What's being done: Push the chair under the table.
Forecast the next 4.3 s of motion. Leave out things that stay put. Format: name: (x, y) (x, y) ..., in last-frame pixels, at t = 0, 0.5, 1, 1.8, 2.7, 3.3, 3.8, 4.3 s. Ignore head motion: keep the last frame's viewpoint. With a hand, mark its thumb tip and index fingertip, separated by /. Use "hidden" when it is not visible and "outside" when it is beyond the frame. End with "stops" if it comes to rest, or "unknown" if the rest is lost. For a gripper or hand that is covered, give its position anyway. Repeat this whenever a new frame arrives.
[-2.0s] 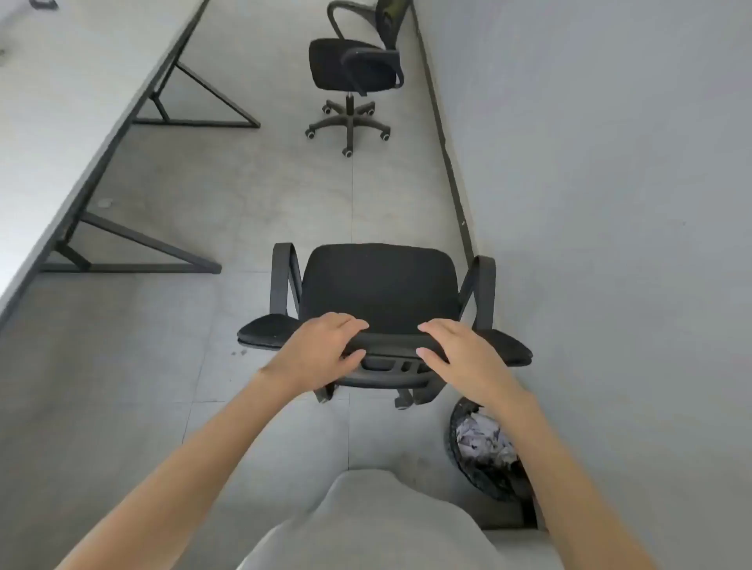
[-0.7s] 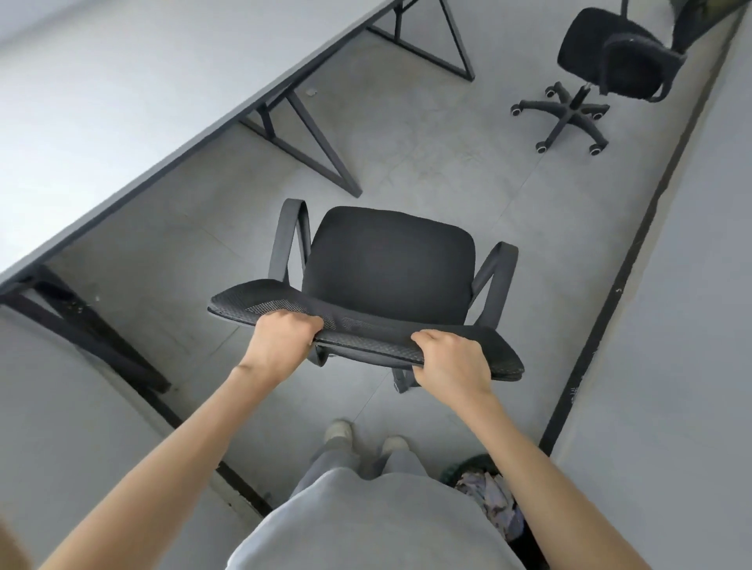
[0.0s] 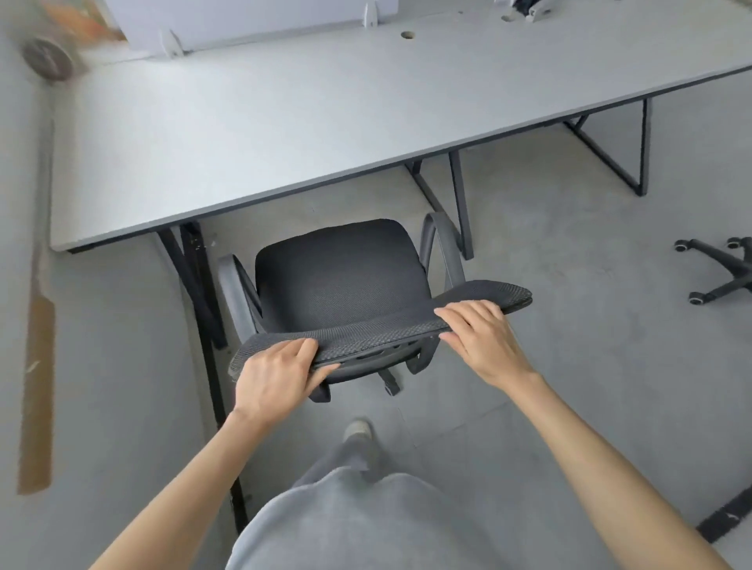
black mesh office chair: (353, 303) (291, 242) (280, 220) (229, 296) stops
left hand: (331, 359)/(300, 366) (288, 277)/(263, 294) (260, 244)/(237, 260) (395, 278)/(407, 277) (710, 282)/(737, 289) outside outside outside
right hand: (439, 325)/(442, 311) (367, 225)/(368, 222) (330, 195)/(330, 195) (481, 305)/(479, 296) outside outside outside outside

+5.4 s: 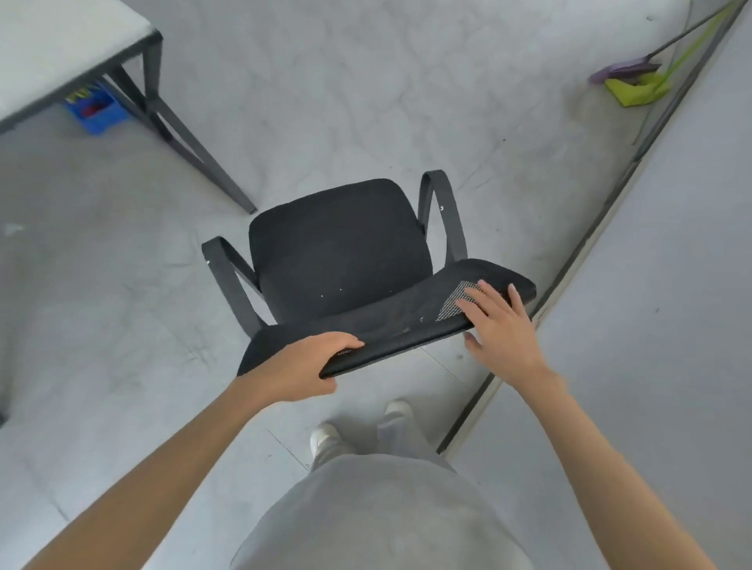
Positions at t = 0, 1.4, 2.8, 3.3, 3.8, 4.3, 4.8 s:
black mesh office chair: (358, 282) (275, 300) (118, 308) (82, 275) (67, 269) (78, 270) (74, 277)
left hand: (335, 376)/(363, 340) (173, 447)/(163, 444) outside outside outside outside outside
right hand: (477, 341)/(467, 311) (317, 357)/(297, 341) (66, 322)/(61, 312) outside outside outside outside

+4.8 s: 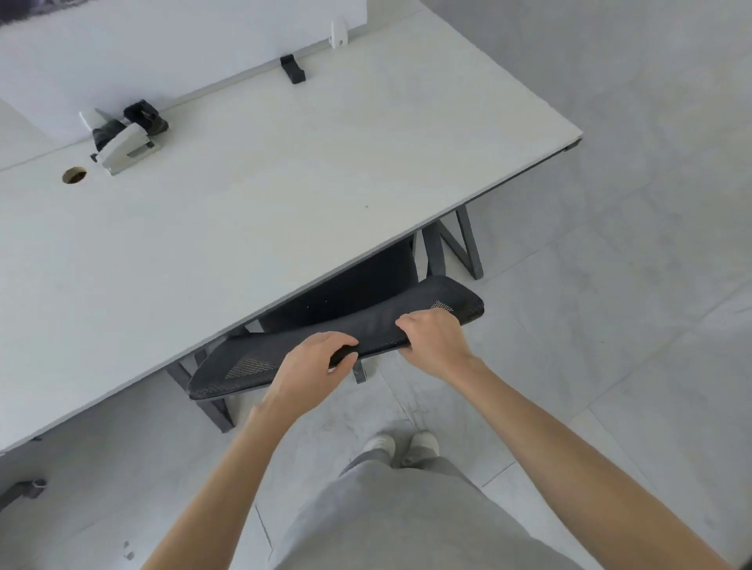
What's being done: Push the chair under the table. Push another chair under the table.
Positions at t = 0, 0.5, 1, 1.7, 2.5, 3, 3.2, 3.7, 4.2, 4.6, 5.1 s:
black mesh office chair: (343, 317) (365, 332) (345, 284) stops
left hand: (352, 349)/(356, 339) (463, 347)/(477, 343) (664, 315)/(671, 313) outside outside outside outside outside outside outside outside
right hand: (407, 347)/(414, 342) (528, 381)/(527, 349) (744, 432)/outside outside outside outside outside outside outside outside outside

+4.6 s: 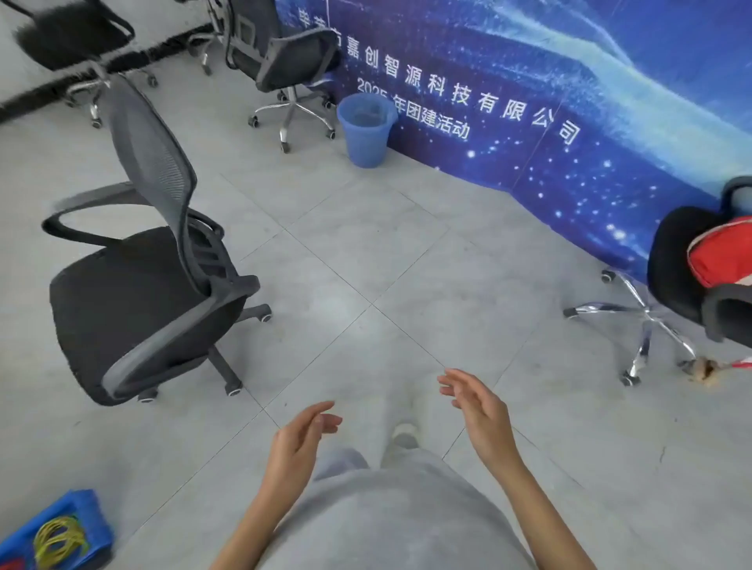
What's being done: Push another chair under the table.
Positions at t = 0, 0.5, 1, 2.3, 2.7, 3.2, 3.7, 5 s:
black mesh office chair: (153, 282) (153, 282) (153, 282) (125, 253) (87, 250) (8, 231) outside outside
left hand: (316, 417)/(336, 406) (312, 211)/(323, 198) (254, 114)/(259, 109) (172, 184)/(149, 176) (87, 221)/(73, 210) outside outside outside
right hand: (454, 386)/(440, 374) (403, 189)/(391, 187) (320, 108)/(310, 107) (133, 122)/(118, 125) (103, 144)/(92, 142) (11, 129)/outside outside outside

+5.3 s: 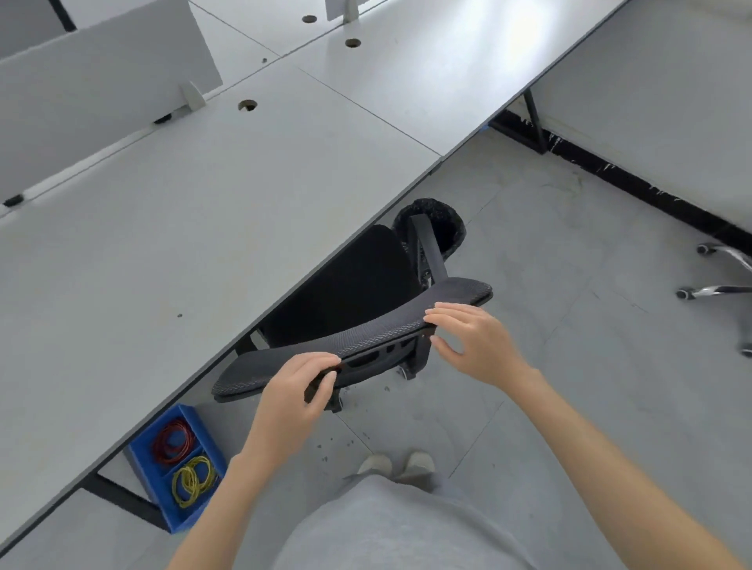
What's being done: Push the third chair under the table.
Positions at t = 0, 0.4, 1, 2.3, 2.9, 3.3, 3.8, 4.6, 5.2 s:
black mesh office chair: (353, 315) (379, 287) stops
black mesh office chair with chrome base: (726, 282) (726, 282) (726, 282) (726, 282) outside outside outside outside outside
left hand: (331, 373)/(338, 361) (488, 386)/(502, 386) outside outside outside outside outside outside outside
right hand: (434, 336)/(429, 322) (549, 493)/(549, 473) outside outside outside outside outside outside outside

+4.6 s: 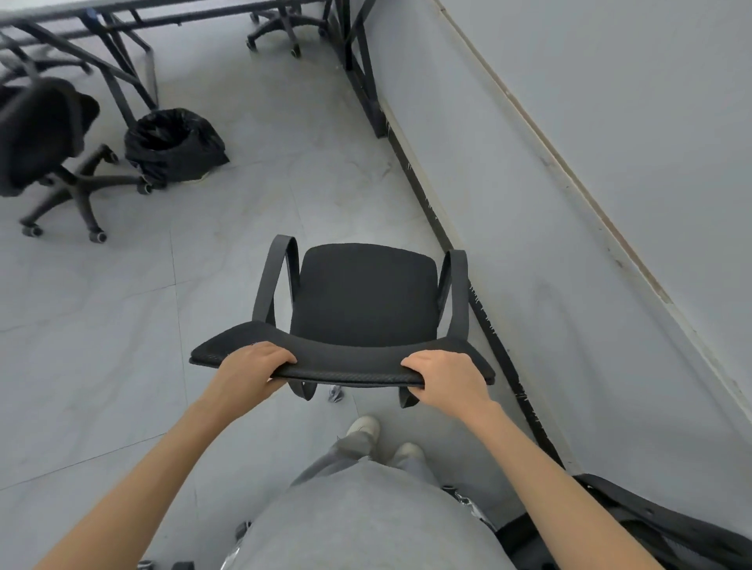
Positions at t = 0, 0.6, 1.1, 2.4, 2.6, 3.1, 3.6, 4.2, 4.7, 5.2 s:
black mesh office chair with chrome base: (362, 320) (337, 312) (313, 273) (312, 129) (314, 113) (318, 94) (316, 94) (300, 98) (284, 103) (283, 103)
left hand: (278, 382)/(286, 369) (279, 364)/(283, 353) (204, 271)/(213, 269) (236, 28)/(239, 30) (243, 9)/(246, 10) outside outside outside (222, 1)/outside outside
right hand: (410, 379)/(403, 361) (400, 343)/(400, 332) (318, 277)/(322, 267) (307, 35)/(311, 35) (311, 16)/(315, 16) outside outside outside outside outside

